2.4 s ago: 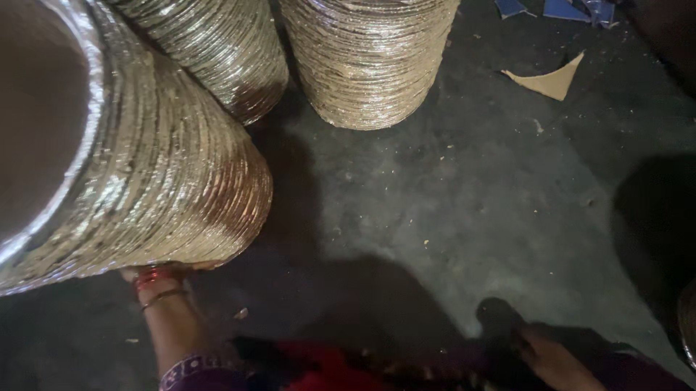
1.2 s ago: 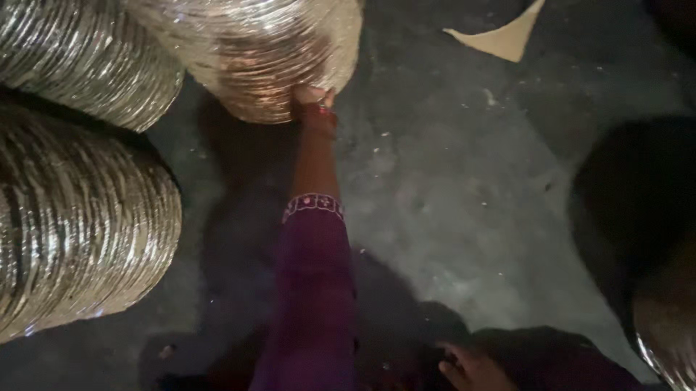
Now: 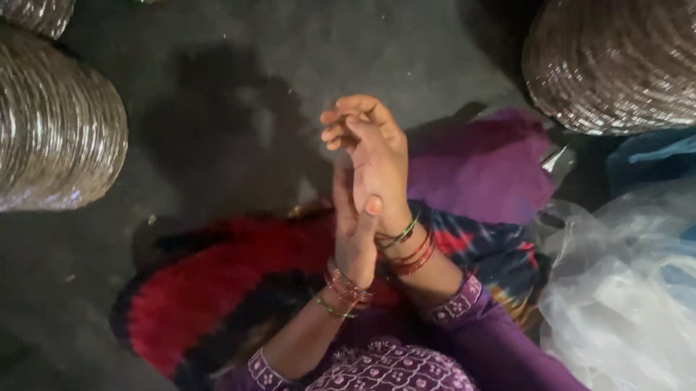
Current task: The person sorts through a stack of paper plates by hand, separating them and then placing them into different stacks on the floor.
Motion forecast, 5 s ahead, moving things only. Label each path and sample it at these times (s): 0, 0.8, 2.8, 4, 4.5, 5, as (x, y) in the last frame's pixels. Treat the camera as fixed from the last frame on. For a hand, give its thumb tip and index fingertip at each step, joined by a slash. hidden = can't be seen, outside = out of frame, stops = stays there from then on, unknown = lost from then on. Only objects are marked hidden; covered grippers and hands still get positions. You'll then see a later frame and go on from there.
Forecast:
thick bunch of silver paper plates: hidden hidden (582, 13) (251, 144) (251, 151) (258, 150)
left hand: (387, 204)/(347, 157) (439, 257)/(430, 223) (287, 197)/(273, 160) (326, 207)/(202, 161) (313, 199)/(211, 163) (309, 189)/(266, 166)
right hand: (351, 115)/(337, 98) (383, 121)/(370, 122) (611, 49)/(658, 28) (325, 177)/(320, 137) (313, 196)/(310, 145) (334, 179)/(327, 136)

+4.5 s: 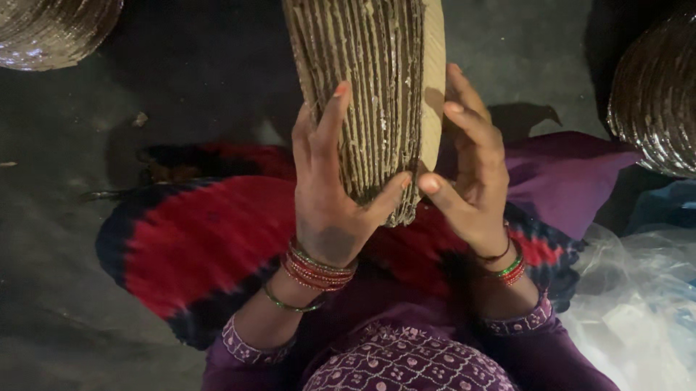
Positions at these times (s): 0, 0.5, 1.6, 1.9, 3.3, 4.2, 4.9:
thick bunch of silver paper plates: (368, 103) (373, 104) (394, 109) (391, 110) (409, 117) stops
left hand: (410, 177)/(337, 106) (414, 165)/(401, 129) (421, 173)/(415, 130) (411, 169)/(418, 126) (396, 163)/(398, 115) (407, 157)/(404, 135) (392, 165)/(314, 93)
right hand: (417, 175)/(450, 117) (443, 161)/(470, 111) (475, 156)/(476, 142) (413, 184)/(456, 142) (442, 152)/(426, 166) (459, 152)/(477, 143) (392, 187)/(432, 150)

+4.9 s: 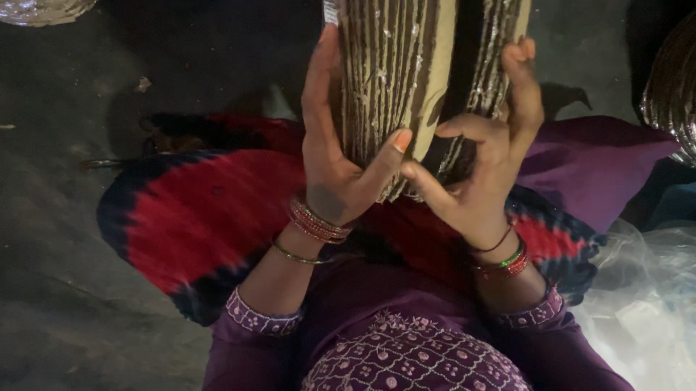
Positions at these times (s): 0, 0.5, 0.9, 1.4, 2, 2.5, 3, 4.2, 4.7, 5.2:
thick bunch of silver paper plates: (426, 87) (432, 85) (446, 84) (422, 87) (423, 84) (429, 82) (434, 79) (435, 86) (432, 88) (440, 82)
left hand: (406, 138)/(326, 52) (398, 135)/(332, 48) (394, 130)/(330, 50) (388, 132)/(333, 53) (386, 124)/(334, 59) (387, 127)/(346, 55) (392, 133)/(365, 64) (386, 131)/(369, 64) (404, 140)/(398, 80) (390, 124)/(386, 65)
right hand: (404, 164)/(449, 125) (461, 121)/(435, 118) (477, 139)/(487, 110) (388, 166)/(438, 124) (443, 133)/(454, 120) (419, 155)/(447, 123) (399, 149)/(446, 120) (416, 170)/(442, 122) (433, 155)/(438, 124) (458, 119)/(452, 103)

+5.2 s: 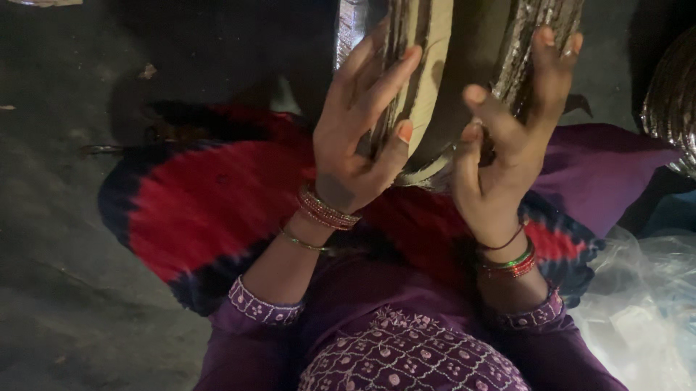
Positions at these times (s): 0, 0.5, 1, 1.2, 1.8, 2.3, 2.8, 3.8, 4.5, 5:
thick bunch of silver paper plates: (459, 81) (457, 80) (462, 81) (468, 77) (466, 70) (470, 71) (491, 62) (432, 27) outside outside
left hand: (407, 121)/(408, 60) (402, 123)/(407, 61) (410, 112)/(418, 75) (443, 127)/(433, 93) (425, 119)/(404, 122) (379, 111)/(408, 85) (405, 115)/(378, 43) (446, 165)/(362, 55) (397, 115)/(408, 72) (389, 127)/(359, 102)
right hand: (471, 120)/(467, 103) (461, 120)/(442, 121) (434, 137)/(454, 114) (441, 134)/(451, 115) (414, 143)/(444, 121) (451, 136)/(426, 128) (438, 147)/(458, 129) (488, 176)/(501, 127) (428, 95)/(407, 90) (480, 79)/(468, 69)

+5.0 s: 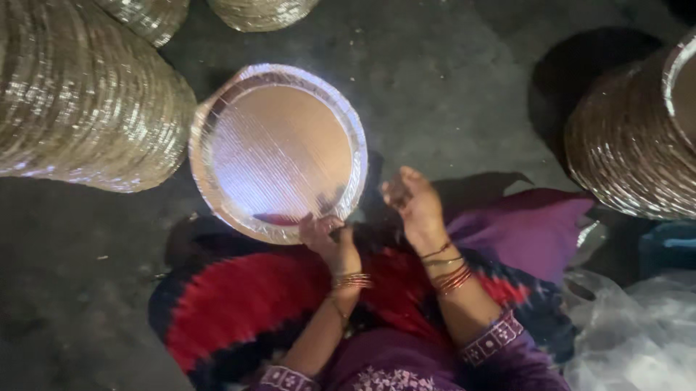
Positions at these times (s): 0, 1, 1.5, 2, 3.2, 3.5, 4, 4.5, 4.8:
thick bunch of silver paper plates: (278, 154) (223, 129) (155, 181) stops
thinner bunch of silver paper plates: (682, 87) outside (535, 147) (262, 201) (275, 204) (282, 205) (276, 210) (288, 208) (287, 210)
left hand: (352, 222)/(325, 209) (271, 187)/(278, 185) (308, 205)/(304, 159) (314, 231)/(299, 182) (315, 235)/(284, 181) (317, 233)/(282, 181) (315, 231)/(286, 179) stops
right hand: (410, 175)/(402, 169) outside/(692, 127) unknown

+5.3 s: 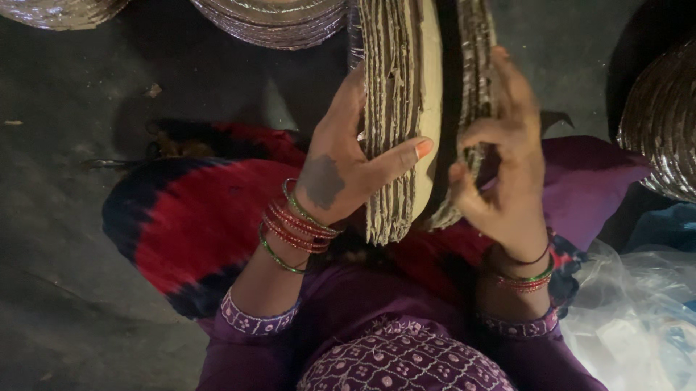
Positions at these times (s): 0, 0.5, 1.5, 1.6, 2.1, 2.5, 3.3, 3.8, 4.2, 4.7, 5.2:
thinner bunch of silver paper plates: (424, 111) (425, 113) (420, 111) (421, 111) (417, 112) (420, 109) (421, 108) (409, 110) (412, 109) (416, 108) (410, 106)
left hand: (425, 147)/(391, 60) (421, 138)/(387, 57) (413, 122)/(383, 54) (411, 121)/(384, 56) (415, 123)/(383, 55) (410, 118)/(380, 52) (414, 122)/(375, 49) (423, 133)/(386, 50) (418, 130)/(381, 50) (374, 124)/(372, 72) (392, 119)/(376, 101)
right hand: (447, 163)/(460, 141) (460, 159)/(439, 160) (438, 156)/(415, 157) (435, 154)/(418, 157) (401, 189)/(439, 148) (432, 155)/(412, 157) (431, 154)/(432, 152) (393, 174)/(416, 156) (423, 159)/(411, 159) (413, 185)/(435, 145) (387, 201)/(425, 148)

